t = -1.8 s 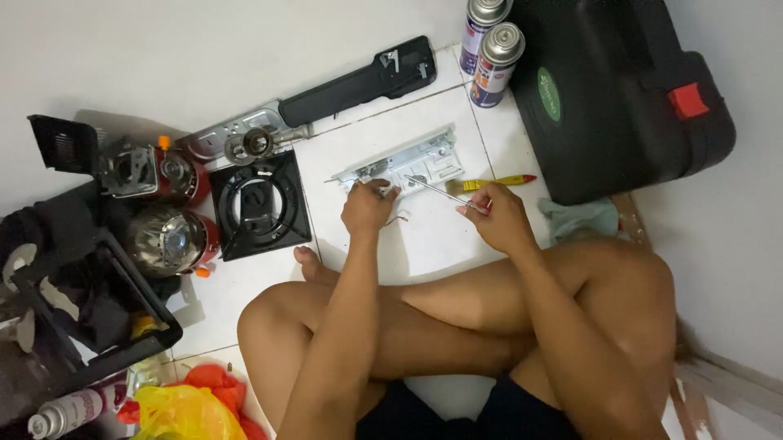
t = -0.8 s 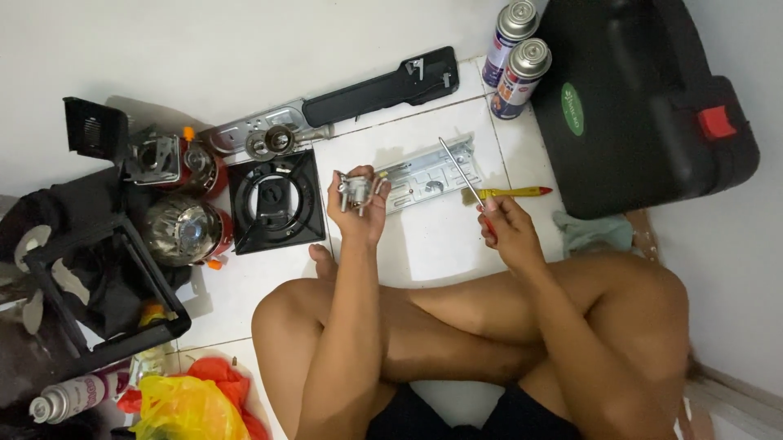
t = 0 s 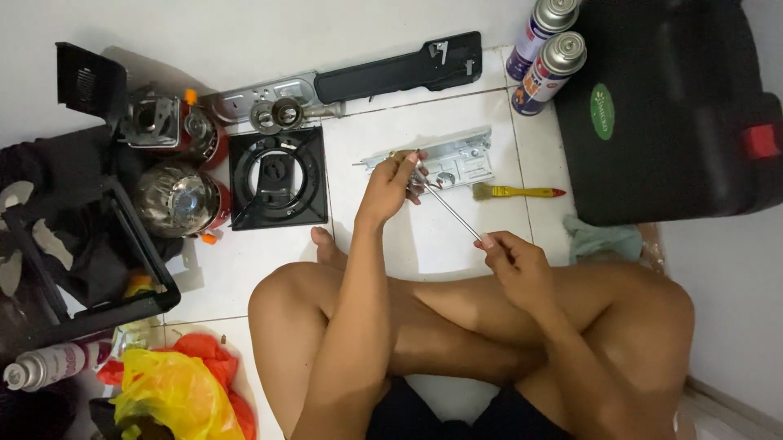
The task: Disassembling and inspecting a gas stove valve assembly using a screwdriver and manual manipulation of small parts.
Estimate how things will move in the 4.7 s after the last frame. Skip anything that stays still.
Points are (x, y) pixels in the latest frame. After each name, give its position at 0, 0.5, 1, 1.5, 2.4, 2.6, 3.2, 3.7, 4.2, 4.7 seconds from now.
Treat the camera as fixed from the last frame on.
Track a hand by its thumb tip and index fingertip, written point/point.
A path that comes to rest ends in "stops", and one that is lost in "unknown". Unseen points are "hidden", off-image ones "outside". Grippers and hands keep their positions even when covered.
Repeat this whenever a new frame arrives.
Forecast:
left hand: (412, 155)/(425, 157) (421, 159)/(427, 166) (420, 160)/(426, 169) (421, 161)/(427, 169) (423, 161)/(422, 163) (417, 158)/(417, 158) (417, 173)/(424, 165) (415, 178)/(423, 169) (415, 175)/(423, 166) (420, 177)/(425, 170)
right hand: (487, 235)/(476, 246) (485, 239)/(473, 249) (484, 239)/(472, 249) (484, 240)/(474, 250) (483, 231)/(477, 258) (477, 234)/(493, 229) (485, 231)/(485, 250) (489, 235)/(493, 232) (487, 234)/(490, 236) (499, 232)/(496, 243)

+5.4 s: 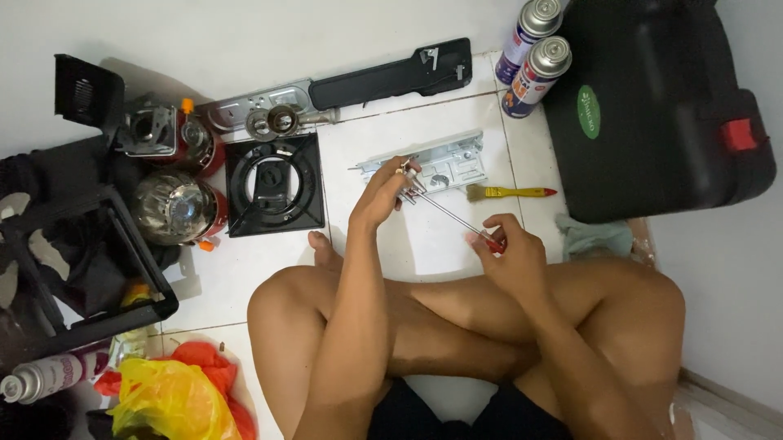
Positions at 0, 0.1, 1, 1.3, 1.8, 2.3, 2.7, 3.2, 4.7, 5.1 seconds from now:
red-handled screwdriver: (460, 220) (461, 221) (458, 219) (459, 219) (459, 221) (463, 213) (463, 214) (463, 217) (467, 221) (478, 214)
metal gas valve assembly: (407, 178) (407, 178) (404, 177) (404, 177) (400, 179) (401, 189) (397, 185) (396, 187) (401, 198) (400, 193)
left hand: (409, 182)/(417, 172) (410, 183)/(417, 171) (404, 183)/(413, 168) (406, 183)/(415, 168) (402, 179)/(407, 167) (413, 179)/(416, 183) (405, 170)/(408, 180) (401, 163)/(405, 175) (411, 183)/(419, 190) (410, 183)/(411, 189)
right hand: (475, 245)/(487, 228) (486, 233)/(486, 238) (475, 237)/(488, 233) (471, 239)/(487, 232) (470, 237)/(482, 228) (477, 231)/(488, 225) (477, 230)/(489, 226) (477, 232)/(486, 230) (480, 234)/(488, 232) (493, 227)/(500, 228)

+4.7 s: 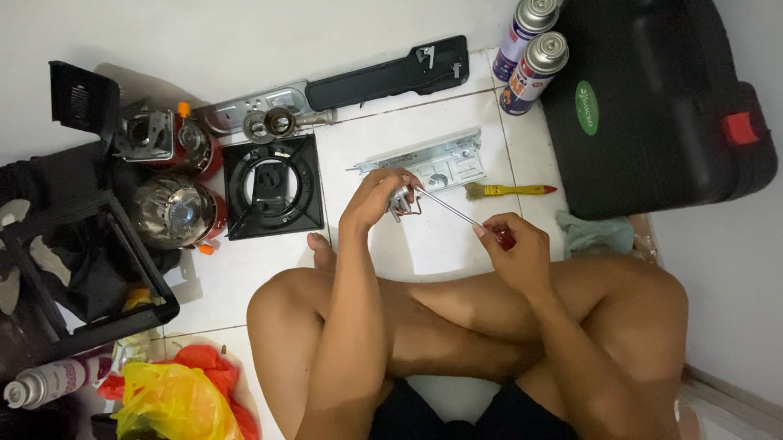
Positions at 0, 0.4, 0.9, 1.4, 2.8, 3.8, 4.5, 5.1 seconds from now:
red-handled screwdriver: (466, 218) (476, 210) (471, 220) (454, 230) (452, 228) (446, 222) (452, 221) (455, 223)
metal gas valve assembly: (399, 196) (397, 190) (392, 179) (398, 180) stops
bent copper tube: (415, 208) (408, 204) (412, 182) (417, 182) (418, 182) (409, 189) stops
left hand: (408, 180)/(417, 187) (408, 180)/(409, 186) (397, 159)/(401, 163) (400, 158)/(405, 163) (408, 157)/(413, 166) (405, 159)/(402, 172) (404, 185)/(406, 176) (400, 186)/(404, 176)
right hand: (479, 231)/(487, 228) (492, 223)/(499, 224) (493, 232)/(493, 235) (474, 239)/(474, 246) (472, 237)/(470, 243) (466, 228)/(473, 237) (467, 242)/(483, 227) (469, 244)/(479, 234)

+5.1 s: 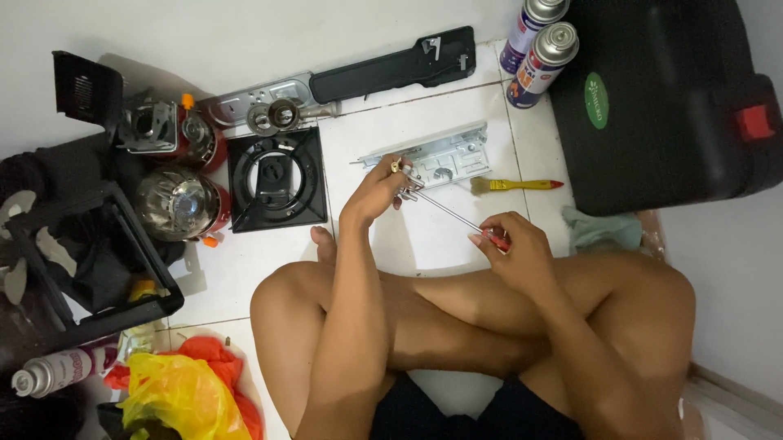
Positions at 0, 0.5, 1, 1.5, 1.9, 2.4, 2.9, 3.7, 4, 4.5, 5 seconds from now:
metal gas valve assembly: (405, 175) (405, 172) (405, 172) (403, 171) (401, 170) (403, 170) (402, 170) (403, 170) (406, 173) (404, 172) (377, 182)
left hand: (406, 181)/(409, 171) (407, 179)/(412, 167) (408, 179)/(414, 167) (406, 179)/(411, 166) (407, 178)/(409, 163) (411, 185)/(413, 167) (412, 185)/(413, 169) (413, 186)/(412, 166) (408, 180)/(415, 164) (407, 190)/(412, 165) (394, 186)/(394, 183)
right hand: (475, 240)/(485, 230) (477, 242)/(481, 237) (485, 230)/(485, 239) (487, 228)/(491, 230) (480, 238)/(491, 229) stops

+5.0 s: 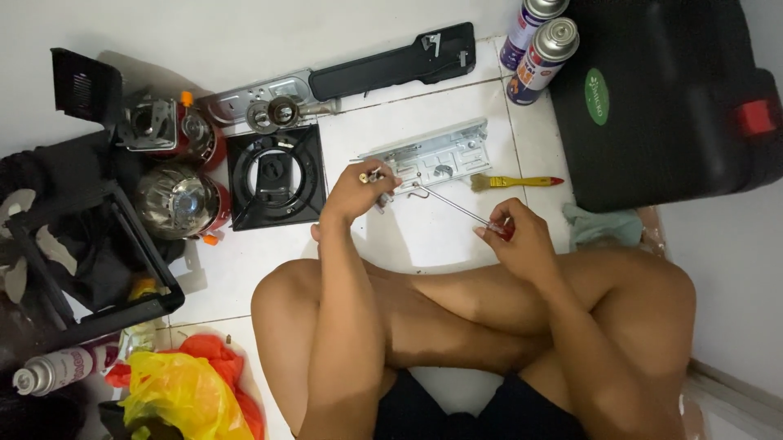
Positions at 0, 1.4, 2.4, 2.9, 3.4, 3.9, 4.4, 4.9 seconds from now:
red-handled screwdriver: (465, 210) (479, 231) (462, 234) (462, 234) (462, 234) (469, 243) (488, 221) (419, 234)
metal gas valve assembly: (377, 181) (346, 235) (347, 158) (347, 141) (340, 147) (367, 156) (364, 168) (378, 178)
left hand: (393, 184)/(394, 182) (367, 220)/(367, 228) (341, 174)/(354, 138) (339, 152)/(339, 134) (337, 151)/(337, 126) (342, 148)/(365, 132) (338, 153)/(360, 131) (354, 158)/(365, 158)
right hand: (481, 233)/(493, 222) (495, 234)/(499, 228) (430, 274)/(432, 273) (429, 235)/(432, 235) (421, 186)/(420, 187) (494, 253)/(496, 244) (510, 236)/(505, 235) (464, 252)/(458, 249)

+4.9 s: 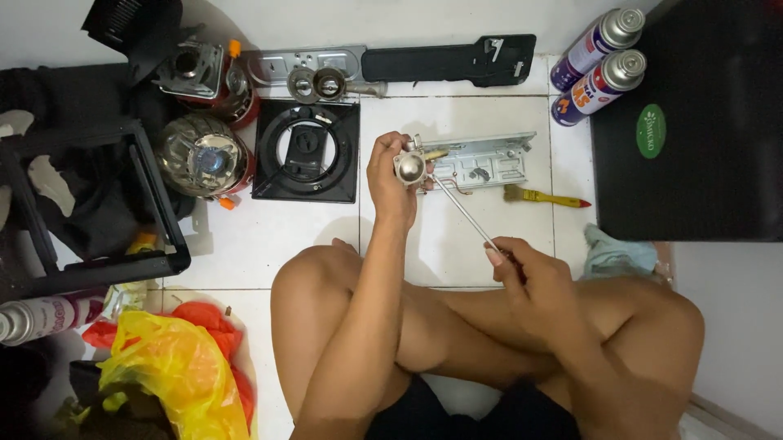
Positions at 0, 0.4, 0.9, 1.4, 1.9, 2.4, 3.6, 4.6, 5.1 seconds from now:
red-handled screwdriver: (477, 229) (476, 231) (480, 231) (475, 229) (468, 220) (483, 216) (493, 199) (495, 196) (501, 197)
metal gas valve assembly: (412, 165) (417, 170) (421, 169) (423, 166) (414, 164) (414, 164) (411, 146) stops
left hand: (392, 139)/(402, 141) (405, 148)/(417, 138) (410, 151)/(420, 143) (412, 153)/(420, 146) (397, 152)/(408, 147) (400, 149)/(408, 145) (423, 152)/(406, 129) (427, 150)/(411, 131) (426, 150)/(405, 127)
right hand: (497, 254)/(489, 250) (493, 254)/(484, 253) (494, 255)/(488, 252) (493, 239)/(473, 257) (476, 239)/(477, 220) (493, 229)/(505, 229) (507, 215)/(529, 211) (504, 214)/(525, 207) (512, 215)/(528, 204)

